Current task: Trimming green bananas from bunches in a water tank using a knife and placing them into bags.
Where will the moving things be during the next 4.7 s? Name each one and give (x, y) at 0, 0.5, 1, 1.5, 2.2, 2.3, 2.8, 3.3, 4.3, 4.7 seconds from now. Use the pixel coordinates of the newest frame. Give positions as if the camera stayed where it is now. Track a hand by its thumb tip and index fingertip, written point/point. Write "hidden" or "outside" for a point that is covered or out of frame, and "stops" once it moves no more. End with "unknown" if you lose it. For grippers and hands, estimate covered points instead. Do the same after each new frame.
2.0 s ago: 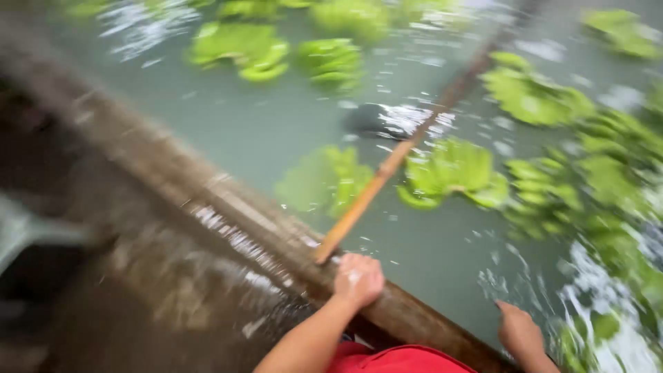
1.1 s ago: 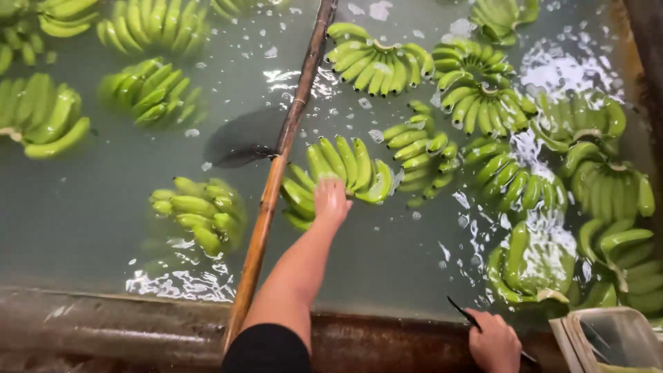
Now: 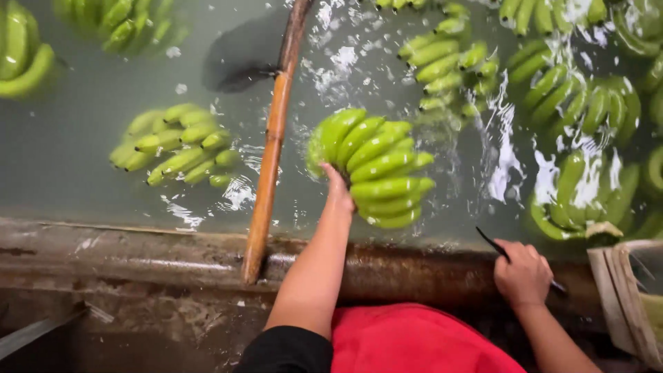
bunch of green bananas: (373, 168) (317, 165) (103, 163) stops
bunch of green bananas: (451, 67) (451, 67) (451, 67) (430, 97) (445, 140) (439, 146) (411, 167) (377, 171) (395, 158) (342, 169)
left hand: (319, 161)/(353, 155) (284, 163)/(302, 151) (351, 148)/(338, 140) (409, 135)/(395, 128) (453, 180)/(448, 166) (449, 183)/(446, 171) (398, 125)/(381, 141) (335, 143)/(358, 147) (349, 146)/(357, 153) (342, 163)/(335, 159)

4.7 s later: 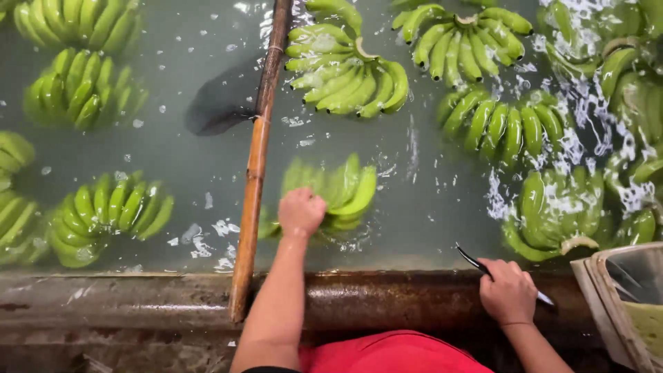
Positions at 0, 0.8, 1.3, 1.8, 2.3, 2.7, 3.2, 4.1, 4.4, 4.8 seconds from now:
curved knife with black handle: (484, 269) (481, 267) (497, 263) (440, 213) (366, 210) (362, 207) (491, 293) outside outside outside
bunch of green bananas: (326, 197) (80, 238) stops
bunch of green bananas: (347, 67) (345, 83) (346, 145) (348, 176) (351, 198) (354, 209) (378, 211) (429, 190) (425, 205) (373, 202)
single green banana: hidden hidden hidden hidden hidden hidden (442, 273) outside hidden hidden
left hand: (318, 197)/(311, 194) (382, 141)/(386, 132) (317, 197)/(290, 199) (300, 201)/(289, 202) (300, 210)/(288, 196) (305, 204)/(296, 183) (423, 278)/(440, 258) (401, 219)/(404, 203) (406, 198)/(397, 184) (329, 184)/(342, 180)
right hand: (489, 275)/(480, 262) (488, 273)/(477, 260) (496, 269)/(486, 259) (446, 238)/(443, 231) (344, 210)/(361, 209) (335, 219)/(346, 214) (466, 279)/(454, 266) outside outside outside

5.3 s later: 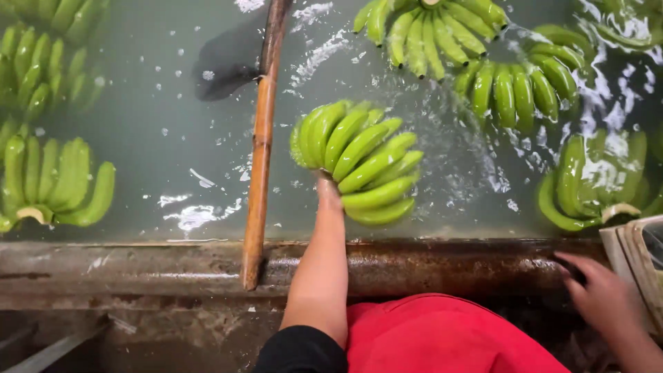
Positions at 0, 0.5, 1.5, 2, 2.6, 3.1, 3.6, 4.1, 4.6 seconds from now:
curved knife with black handle: (570, 269) (534, 235) (533, 234) (537, 233) (541, 235) (542, 232) (534, 231) stops
bunch of green bananas: (357, 161) (286, 156) (139, 164) (139, 164) (139, 164) (139, 164) (139, 164) (139, 164) hidden
bunch of green bananas: (430, 29) (430, 29) (404, 74) (383, 155) (386, 158) (385, 154) (292, 156) (133, 117) (133, 117)
bunch of green bananas: (523, 83) (523, 83) (523, 83) (523, 83) (523, 83) (523, 83) (523, 83) (507, 106) (479, 119)
left hand: (317, 161)/(338, 154) (266, 182)/(260, 165) (407, 148)/(390, 131) (375, 170)/(381, 161) (363, 145)/(361, 149) (325, 153)/(360, 148) (257, 161)/(269, 149) (488, 124)/(440, 102) (453, 164)/(426, 128)
right hand: (560, 272)/(560, 253) (540, 241)/(537, 229) (536, 236)/(533, 226) (541, 235)/(537, 225) (544, 236)/(540, 226) (546, 234)/(543, 224) (539, 233)/(537, 222) (536, 241)/(536, 228) (537, 239)/(536, 225)

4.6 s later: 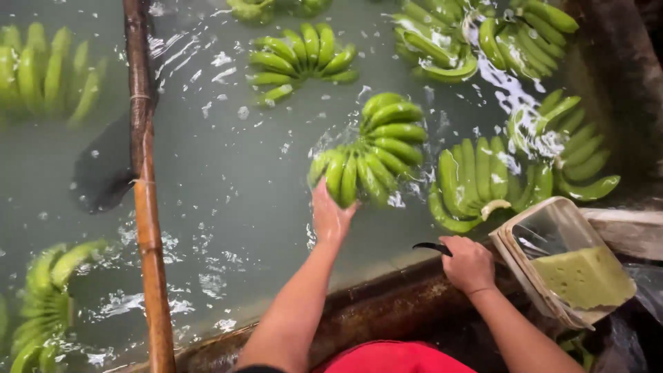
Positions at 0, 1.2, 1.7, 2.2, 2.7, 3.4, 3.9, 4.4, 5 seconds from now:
curved knife with black handle: (441, 249) (445, 246) (446, 244) (444, 243) (445, 241) (343, 236) (331, 237) (360, 235) outside
bunch of green bananas: (371, 150) (321, 209) (301, 202) (300, 194) (302, 200) (312, 197) (311, 194) (316, 201) (317, 192)
single green banana: hidden hidden hidden hidden hidden hidden (277, 197) (246, 208) (513, 360)
left hand: (356, 202)/(321, 177) (259, 200)/(295, 193) (286, 194)/(284, 193) (312, 216)/(313, 208) (269, 223)/(235, 219) (276, 220)/(255, 208) (278, 220)/(260, 212) (268, 226)/(245, 211) (317, 219)/(301, 224)
right hand: (446, 253)/(441, 240) (447, 249)/(443, 237) (450, 246)/(446, 236) (447, 245)/(442, 236) (448, 242)/(444, 234) (321, 235)/(311, 222) (311, 235)/(297, 223) (337, 214)/(336, 206) outside/(526, 365)

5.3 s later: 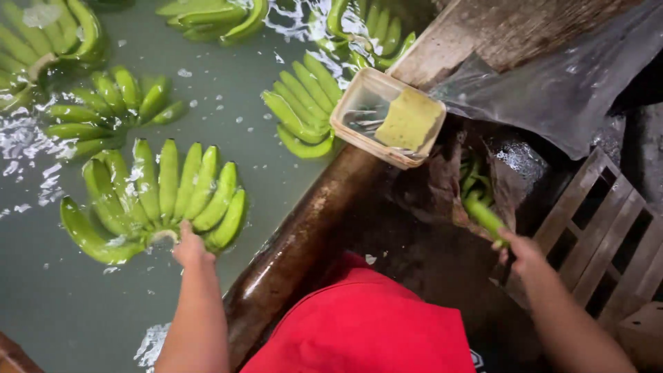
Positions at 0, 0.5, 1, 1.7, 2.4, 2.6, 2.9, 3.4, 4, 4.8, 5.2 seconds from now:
curved knife with black handle: (508, 264) (475, 234) (305, 178) (301, 176) (301, 174) (298, 175) (300, 176) (301, 171) (305, 165) (307, 170) (304, 173)
bunch of green bananas: (157, 202) (126, 250) outside outside outside outside outside outside outside outside hidden
bunch of green bananas: (112, 111) (112, 111) (112, 111) (125, 138) (119, 196) (106, 195) (125, 216) (147, 228) (130, 239) (138, 249) (120, 283)
left hand: (185, 221)/(189, 236) (163, 258)/(170, 256) (123, 302)/(96, 328) (100, 184)/(122, 154) (71, 229)/(97, 202) (114, 200)/(117, 209) (194, 226)/(167, 216) (157, 224)/(178, 231) (154, 238)/(165, 234) (109, 248)/(81, 240) (58, 275)/(33, 278)
right hand: (501, 230)/(498, 236) (459, 224)/(459, 220) (312, 179)/(302, 171) (304, 177)/(296, 166) (302, 171)/(297, 164) (302, 176)/(295, 166) (303, 176)/(295, 168) (305, 172)/(298, 164) (309, 169)/(304, 160) (310, 171)/(305, 164) (308, 173)/(301, 164)

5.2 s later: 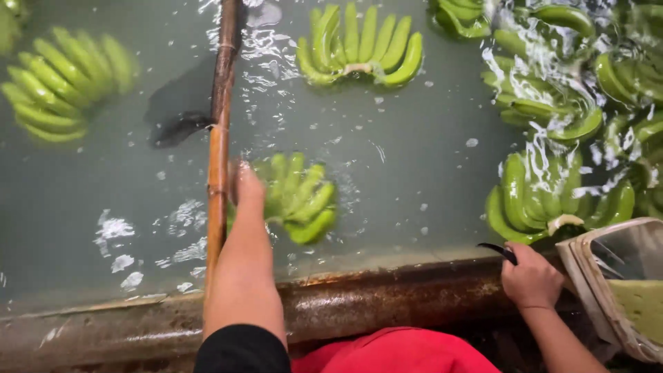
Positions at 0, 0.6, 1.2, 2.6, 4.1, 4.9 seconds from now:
curved knife with black handle: (507, 253) (499, 256) (513, 251) (511, 252) (435, 220) outside
bunch of green bananas: (290, 197) (180, 217) (180, 217) (180, 217) (180, 217) hidden
bunch of green bananas: (358, 47) (349, 61) (351, 146) (386, 188) (398, 189) (411, 177)
single green banana: hidden hidden hidden hidden (337, 154) outside
left hand: (258, 153)/(243, 141) (359, 86)/(361, 82) (316, 137)/(331, 133) (364, 196)/(344, 177) (351, 180)/(328, 166) (395, 207)/(417, 195)
right hand: (510, 257)/(510, 243) (504, 255)/(504, 246) (513, 254)/(514, 242) (513, 254)/(512, 242) (404, 211)/(406, 196) outside

